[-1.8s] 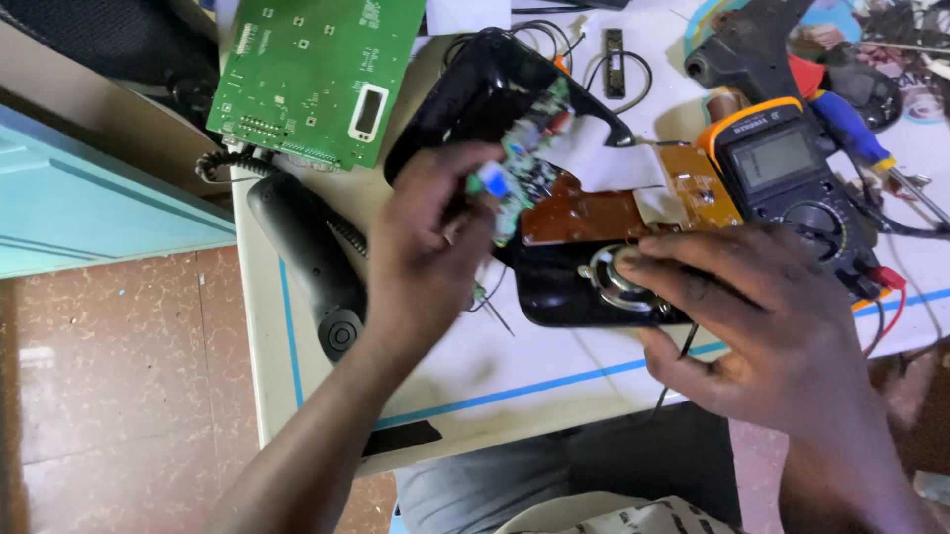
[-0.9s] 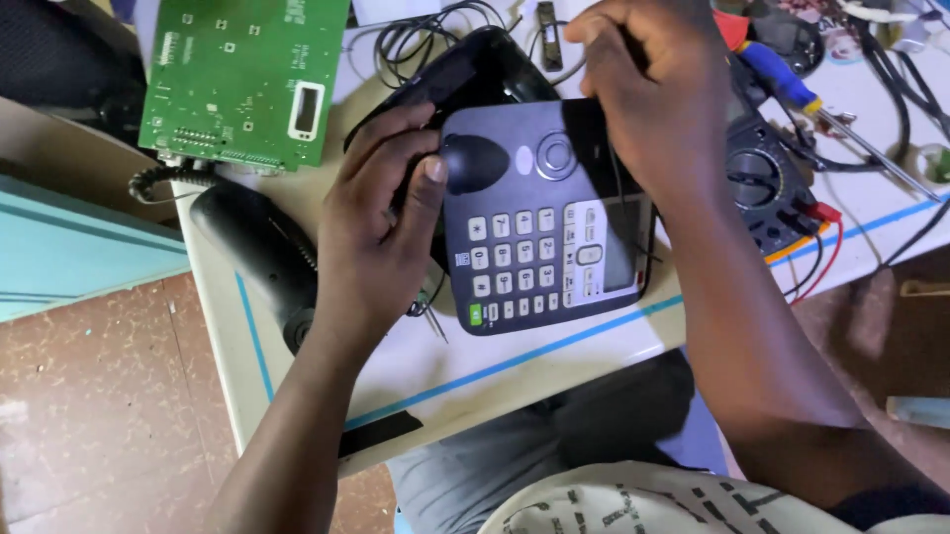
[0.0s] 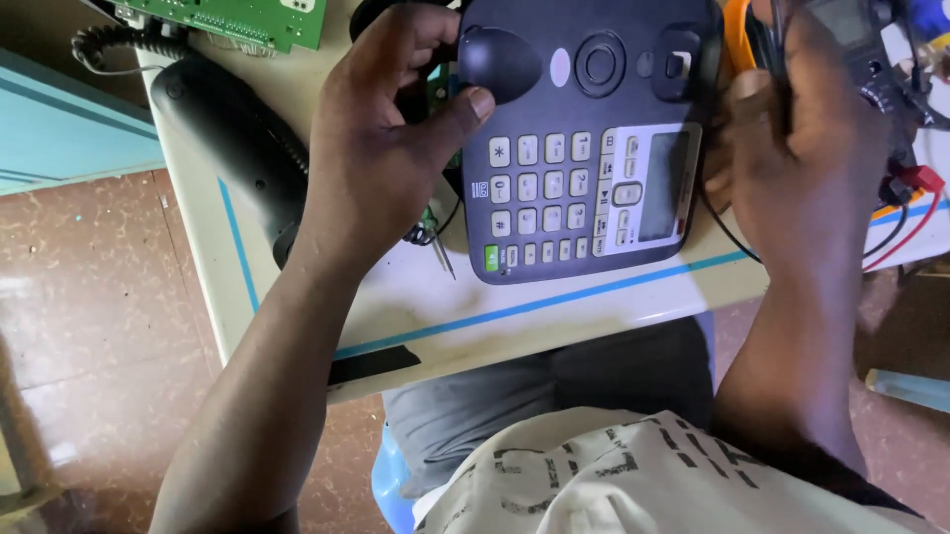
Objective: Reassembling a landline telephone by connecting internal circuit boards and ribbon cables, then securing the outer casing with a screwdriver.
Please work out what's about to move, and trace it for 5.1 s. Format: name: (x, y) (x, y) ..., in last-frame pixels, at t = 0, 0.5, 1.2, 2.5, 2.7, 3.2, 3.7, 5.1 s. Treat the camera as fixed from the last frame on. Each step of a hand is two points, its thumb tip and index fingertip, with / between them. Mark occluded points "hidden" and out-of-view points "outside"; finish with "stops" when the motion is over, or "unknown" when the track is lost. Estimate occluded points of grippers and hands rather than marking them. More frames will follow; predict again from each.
telephone front panel with keypad: (589, 133) (610, 109) (628, 77) (613, 93) (611, 99) (612, 99) (614, 108) (563, 145)
small green circuit board: (439, 89) (426, 77) (426, 69) hidden hidden hidden hidden hidden
black multimeter probe lead: (712, 200) (779, 100) (870, 19) outside (868, 3) (862, 6) (762, 145) (809, 100)
left hand: (482, 100)/(477, 59) (470, 99)/(436, 47) (465, 89)/(442, 44) (418, 84)/(446, 22) (422, 82)/(447, 19) (426, 73)/(458, 17) (425, 69)/(451, 16) (448, 88)/(433, 56)
right hand: (760, 75)/outside (755, 59)/(784, 14) (765, 85)/(797, 2) (749, 93)/(786, 10) (748, 93)/(789, 13) (750, 84)/(788, 10) (848, 18)/outside (859, 57)/(855, 32)

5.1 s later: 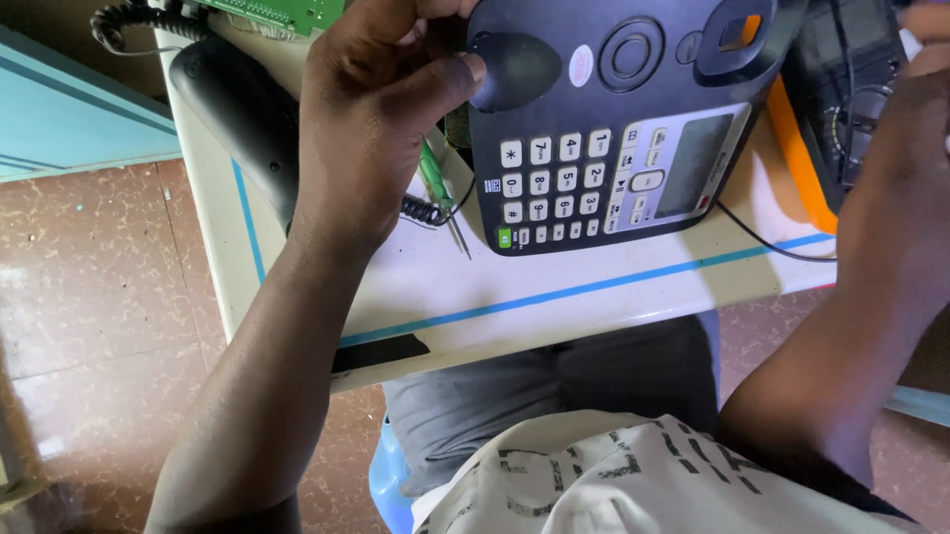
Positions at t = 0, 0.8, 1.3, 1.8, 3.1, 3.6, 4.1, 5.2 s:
telephone front panel with keypad: (620, 113) (791, 173) (726, 249) (671, 214) (652, 228) stops
black telephone rear casing: outside outside outside outside outside outside outside (456, 13)
small green circuit board: hidden (538, 68) (587, 19) (637, 17) (618, 105) (664, 116) stops
black multimeter probe lead: (849, 89) outside stops
left hand: (479, 72)/(469, 37) (473, 89)/outside (466, 118)/(511, 58) (490, 143)/(521, 111) (478, 192)/(513, 190) (369, 7)/(393, 3) (347, 6)/outside (410, 17)/outside
right hand: (890, 54)/(884, 33) outside/(939, 47) (883, 258)/(856, 162) (835, 102)/(811, 79) (687, 146)/(638, 118) (667, 26)/outside (694, 7)/outside (609, 190)/(630, 94)

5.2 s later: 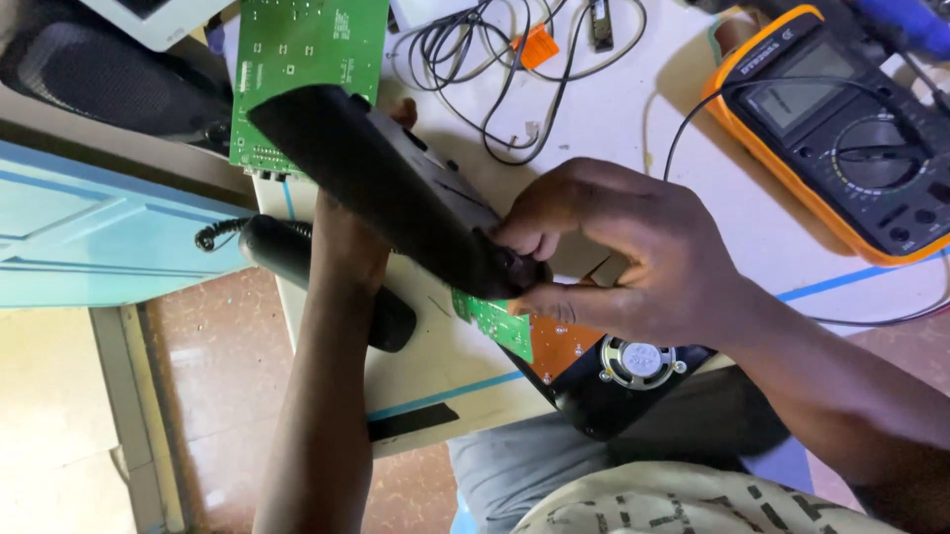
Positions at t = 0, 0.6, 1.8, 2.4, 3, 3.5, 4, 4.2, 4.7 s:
black telephone rear casing: (401, 190) (393, 211) (478, 93) (501, 136) (541, 172) (564, 185) (538, 182) (487, 110) (478, 77)
left hand: (396, 173)/(414, 114) (393, 172)/(398, 131) (357, 137)/(354, 100) (439, 264)/(432, 171) (462, 286)/(462, 202) (478, 294)/(477, 221) (455, 283)/(455, 212) (406, 222)/(395, 143) (401, 156)/(404, 131)
right hand: (510, 303)/(504, 239) (506, 322)/(517, 270) (615, 137)/(625, 105) (615, 116)/(616, 94) (613, 134)/(614, 127) (616, 136)/(617, 114) (614, 130)/(615, 88) (618, 129)/(617, 94) (629, 108)/(617, 91)

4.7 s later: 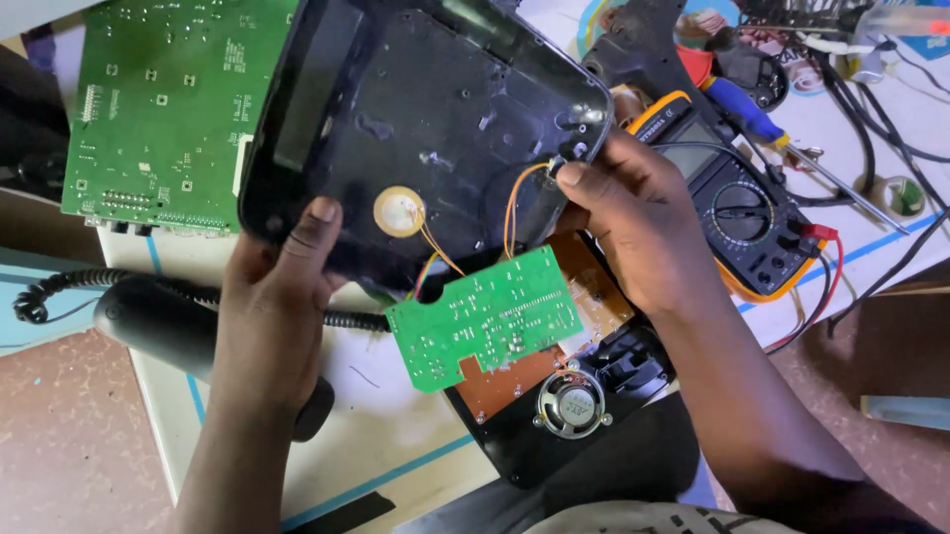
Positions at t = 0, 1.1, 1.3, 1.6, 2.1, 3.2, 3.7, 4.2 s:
black telephone rear casing: (423, 133) (439, 125) (452, 110) (456, 103) (458, 105) (643, 73) (592, 75) (471, 110)
small green circuit board: (484, 319) (484, 319) (484, 319) (465, 271) (473, 266) (559, 289) stops
black coiled handset cord: (193, 295) (193, 295) (193, 295) (193, 295) (193, 295) (209, 291) (208, 275) (193, 271)
small green screwdriver: (277, 248) (277, 248) (277, 248) (277, 248) (277, 248) hidden (285, 192) (298, 226)
left hand: (323, 211)/(322, 181) (366, 257)/(355, 208) (371, 256)/(378, 235) (432, 325)/(401, 241) (439, 313)/(400, 246) (403, 283)/(421, 274) (311, 300)/(340, 303) (352, 255)/(369, 239)
right hand: (567, 172)/(551, 154) (596, 146)/(563, 140) (603, 144)/(589, 154) (609, 146)/(600, 149) (610, 143)/(609, 152) (619, 149)/(595, 146) (633, 150)/(619, 151) (610, 155)/(617, 151)

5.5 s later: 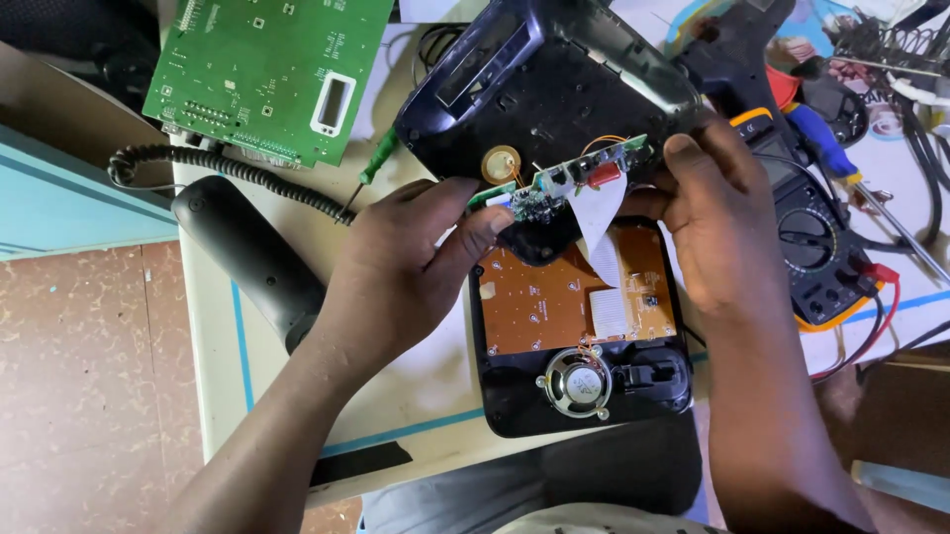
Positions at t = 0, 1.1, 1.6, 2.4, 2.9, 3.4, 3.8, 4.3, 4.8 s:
black telephone rear casing: (546, 111) (540, 121) (525, 123) stops
small green circuit board: (557, 178) (558, 199) (553, 201) (540, 225) (536, 217) stops
black telephone cable with orange tag: (439, 44) (439, 44) (639, 27) outside outside outside outside (562, 26) (580, 8)
small white connector piece: hidden hidden hidden outside outside (532, 48) (532, 63) (515, 92) (516, 67)
left hand: (496, 215)/(461, 236) (499, 238)/(490, 225) (495, 245)/(488, 229) (471, 271)/(472, 225) (549, 52)/outside (530, 64)/(539, 28) (542, 103)/(533, 45) (522, 110)/(516, 75) (508, 82)/(532, 45)
right hand: (668, 143)/(650, 129) (701, 155)/(681, 128) (652, 67)/(592, 10) outside outside (539, 60)/outside (586, 45)/outside (549, 58)/outside (589, 17)/outside

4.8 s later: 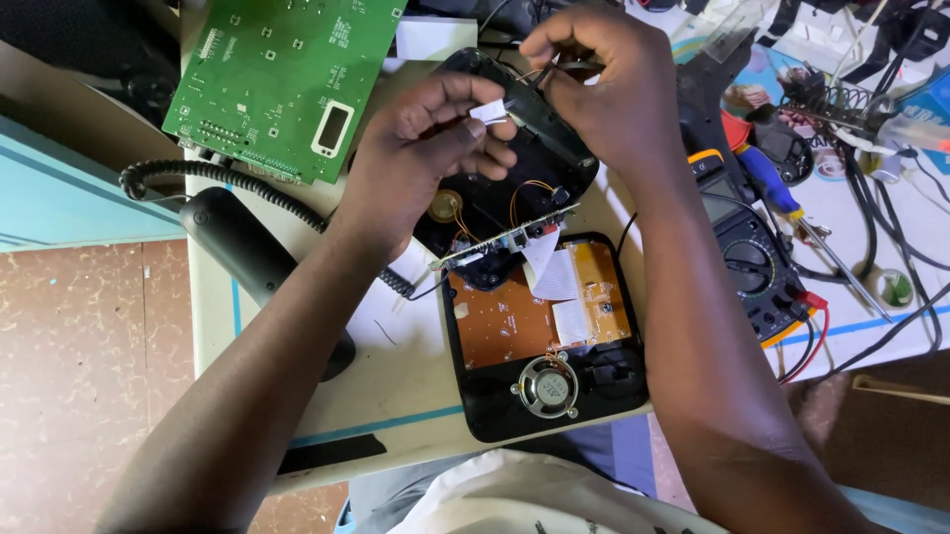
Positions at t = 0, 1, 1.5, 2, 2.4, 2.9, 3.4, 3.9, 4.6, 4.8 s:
black telephone cable with orange tag: (534, 74) (558, 63) (618, 52) (603, 66) (593, 75) (679, 35) (701, 59) (659, 44) (628, 82) (620, 96)
small white connector piece: (488, 113) (520, 147) hidden hidden hidden hidden hidden hidden hidden hidden
left hand: (481, 124)/(501, 96) (487, 145)/(519, 123) (479, 170)/(520, 169) (502, 177)/(527, 189) (509, 184)/(533, 197) (477, 159)/(506, 164) (471, 162)/(501, 168) (496, 166)/(509, 112) (511, 163)/(525, 160) (505, 259)/(505, 204)
right hand: (553, 71)/(528, 50) (591, 45)/(567, 32) outside unknown

